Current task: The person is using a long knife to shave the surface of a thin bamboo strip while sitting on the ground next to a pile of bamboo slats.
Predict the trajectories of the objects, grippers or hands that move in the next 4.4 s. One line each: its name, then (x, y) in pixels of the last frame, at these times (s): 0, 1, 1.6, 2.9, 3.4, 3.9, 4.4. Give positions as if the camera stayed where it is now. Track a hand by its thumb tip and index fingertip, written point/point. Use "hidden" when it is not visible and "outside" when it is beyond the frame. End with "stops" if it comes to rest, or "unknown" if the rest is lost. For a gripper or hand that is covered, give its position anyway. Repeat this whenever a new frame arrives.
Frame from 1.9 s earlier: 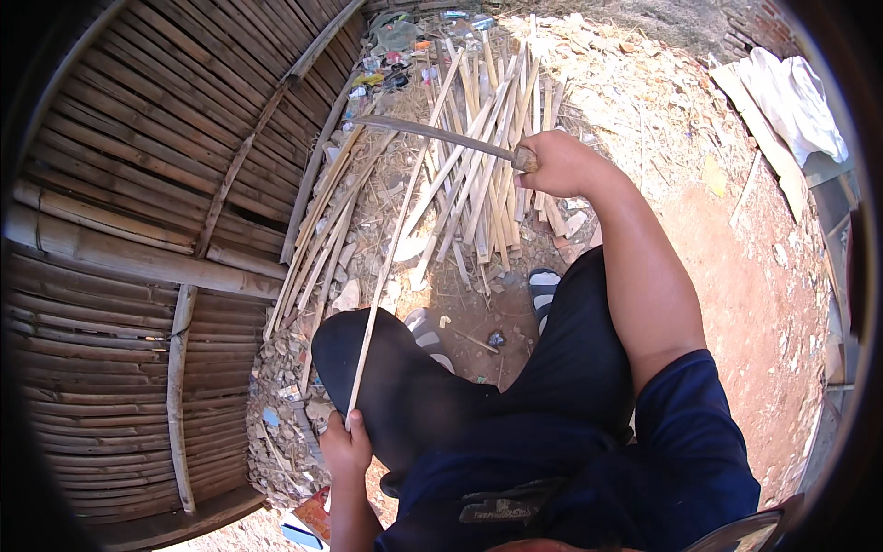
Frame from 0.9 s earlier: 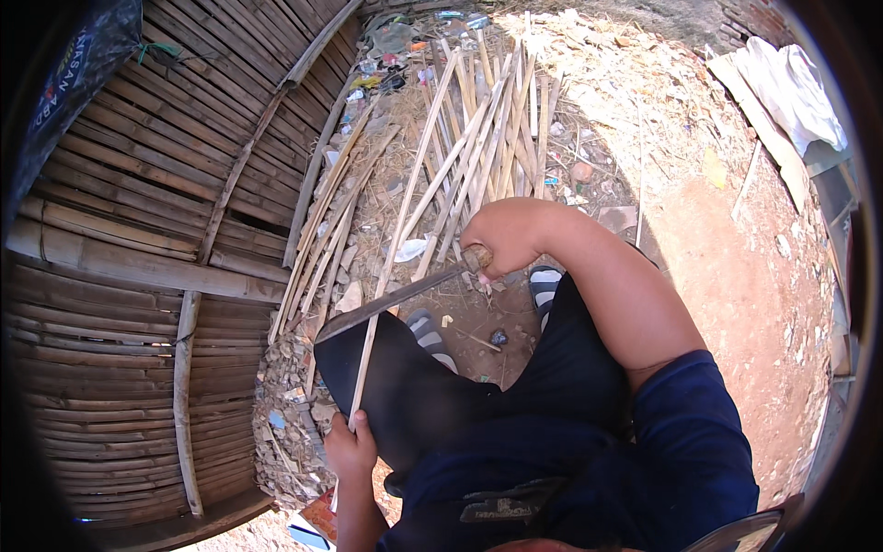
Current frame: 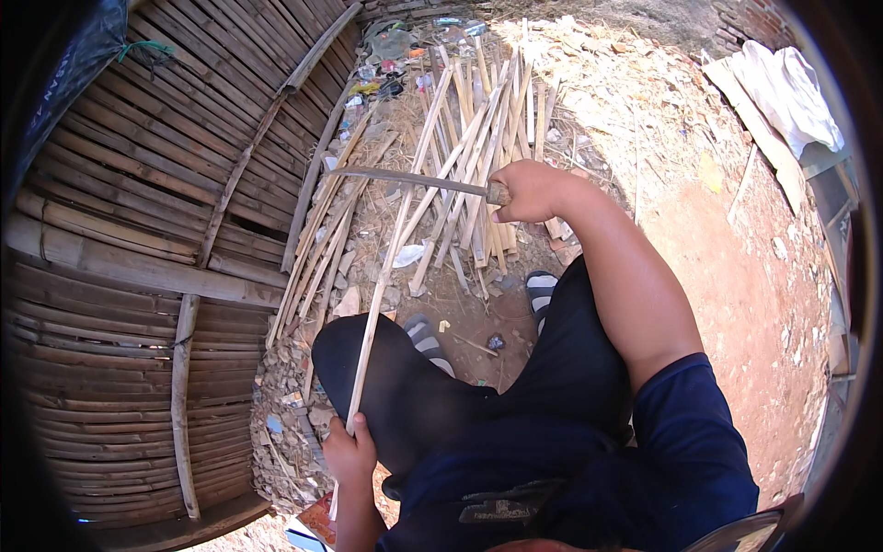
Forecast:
long knife with wooden handle: (421, 179) (424, 159) (429, 152) (423, 182) (441, 133) (407, 193) (411, 261)
right hand: (501, 222)/(498, 198) (498, 217)/(493, 196) (495, 209)/(491, 182) (497, 217)/(494, 190) (498, 193)/(499, 166) (485, 229)/(485, 210) (494, 255)/(484, 233)

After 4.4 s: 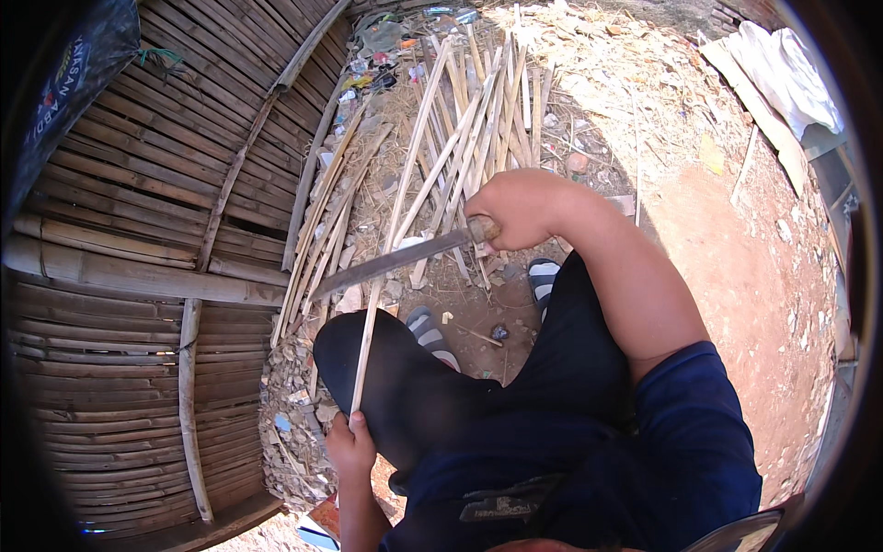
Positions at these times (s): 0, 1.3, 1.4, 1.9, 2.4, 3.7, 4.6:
long knife with wooden handle: (407, 255) (406, 166) (403, 176) (410, 157) (410, 165) (433, 124) (401, 280)
right hand: (492, 246)/(482, 224) (491, 208)/(479, 186) (487, 211)/(475, 188) (484, 207)/(483, 187) (489, 208)/(484, 187) (497, 185)/(493, 152) (491, 264)/(474, 236)

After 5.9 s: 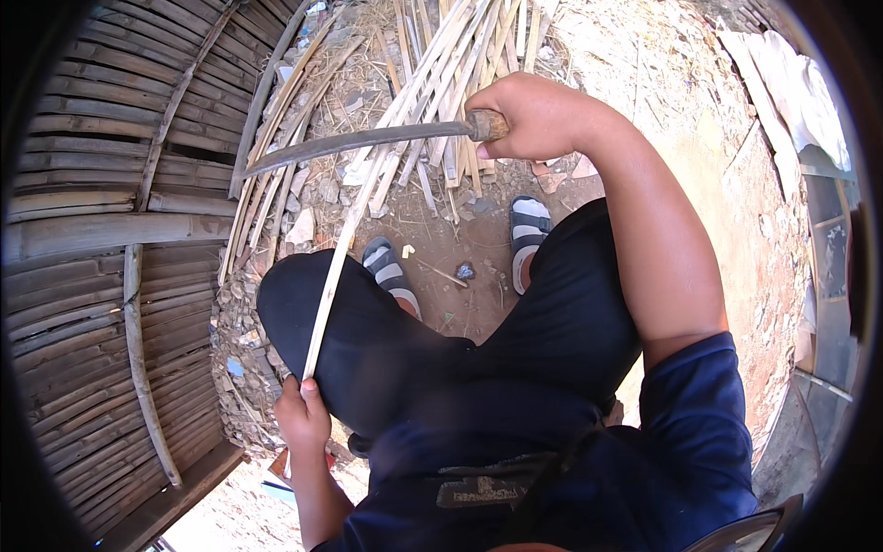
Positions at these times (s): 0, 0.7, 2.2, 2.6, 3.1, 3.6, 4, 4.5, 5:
long knife with wooden handle: (379, 135) (398, 86) (437, 28) (385, 104) (380, 138) (368, 193) (363, 171) (382, 105) (413, 54)
thin bamboo strip: (355, 215) (352, 203) (364, 201) (356, 204) (354, 202) (357, 198) (363, 192) (370, 189) (364, 193)
right hand: (486, 141)/(481, 112) (517, 118)/(514, 101) (514, 98)/(515, 72) (489, 138)/(489, 111) (486, 155)/(485, 128) (479, 185)/(475, 155) (470, 179)/(469, 149) (483, 148)/(484, 119) (494, 121)/(498, 87)

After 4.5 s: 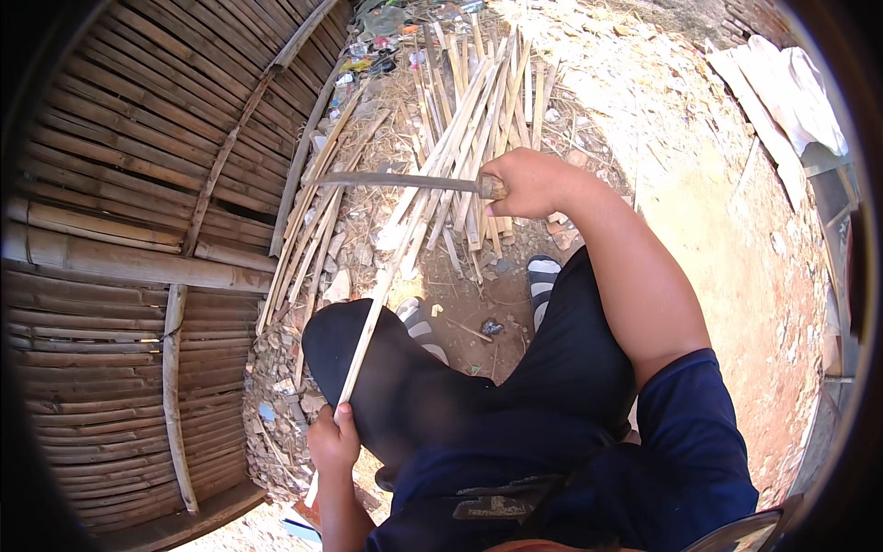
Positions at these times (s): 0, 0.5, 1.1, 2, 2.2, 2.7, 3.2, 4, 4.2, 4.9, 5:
long knife with wooden handle: (407, 181) (430, 135) (417, 144) (394, 305) (430, 126) (411, 199) (393, 238) (407, 165) (390, 303) (409, 208) (430, 149)
thin bamboo strip: (400, 253) (395, 256) (395, 251) (393, 242) (391, 246) (384, 246) (382, 251) (378, 247) (384, 252) (387, 255) (393, 253)
left hand: (345, 402)/(338, 423) (344, 402)/(338, 423) (344, 401)/(340, 420) (344, 403)/(341, 421) (344, 402)/(340, 419) (335, 417)/(343, 440) (345, 410)/(346, 431) (348, 408)/(347, 429) (348, 410)/(346, 431) (366, 425)/(341, 437) (366, 425)/(341, 436)
right hand: (491, 213)/(491, 188) (499, 190)/(501, 159) (496, 196)/(496, 169) (479, 275)/(464, 246) (501, 187)/(497, 158) (498, 216)/(485, 186) (482, 243)/(476, 219) (492, 211)/(485, 182) (476, 272)/(464, 247) (500, 220)/(490, 189) (507, 193)/(506, 164)

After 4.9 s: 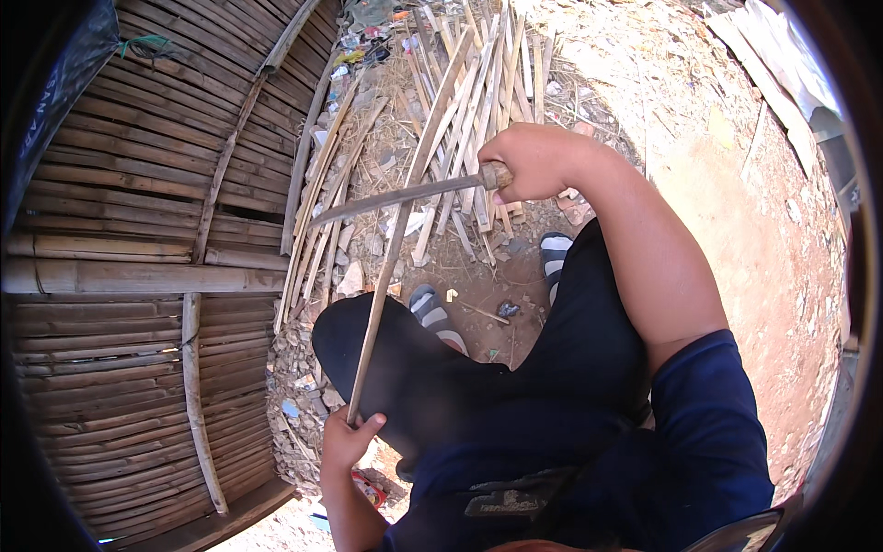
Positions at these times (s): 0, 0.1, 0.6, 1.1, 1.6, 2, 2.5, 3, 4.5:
long knife with wooden handle: (411, 193) (428, 131) (402, 226) (404, 225) (419, 165) (411, 249) (395, 284) (415, 160) (408, 255)
right hand: (506, 199)/(495, 167) (512, 170)/(509, 140) (496, 221)/(478, 197) (498, 221)/(486, 202) (508, 175)/(500, 152) (500, 222)/(488, 201) (487, 253)/(470, 227) (505, 184)/(501, 159) (499, 231)/(486, 203)

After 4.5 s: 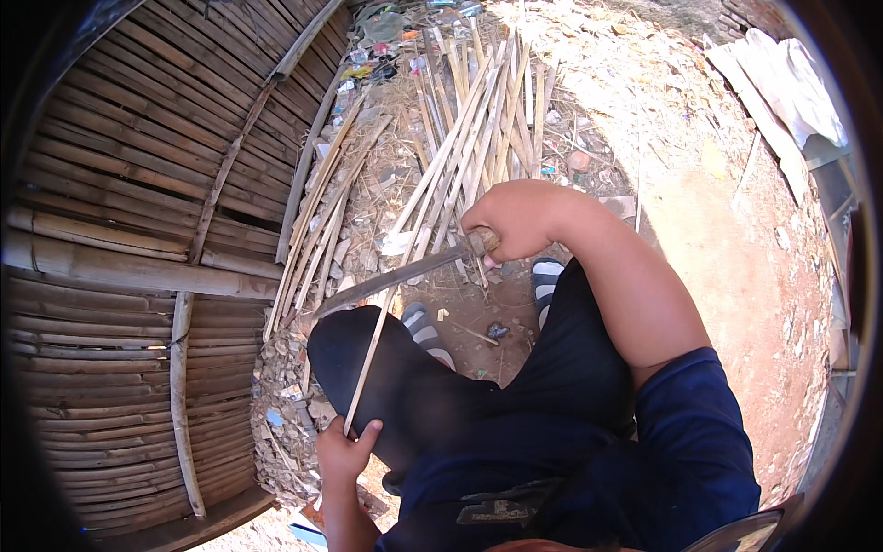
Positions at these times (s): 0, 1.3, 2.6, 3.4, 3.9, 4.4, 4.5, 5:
long knife with wooden handle: (407, 272) (406, 228) (453, 115) (403, 247) (414, 190) (427, 137) (403, 218) (430, 140)
thin bamboo strip: (404, 262) (398, 252) (410, 248) (405, 258) (418, 254) (420, 251) (420, 251) (409, 253)
left hand: (380, 424)/(352, 441) (380, 422)/(354, 440) (380, 420)/(353, 437) (381, 420)/(354, 437) (378, 414)/(351, 433) (361, 407)/(349, 428) stops
right hand: (496, 253)/(484, 226) (496, 232)/(486, 205) (519, 177)/(518, 155) (491, 250)/(477, 219) (496, 229)/(490, 198) (498, 198)/(497, 169) (487, 242)/(480, 214) (503, 194)/(507, 171)

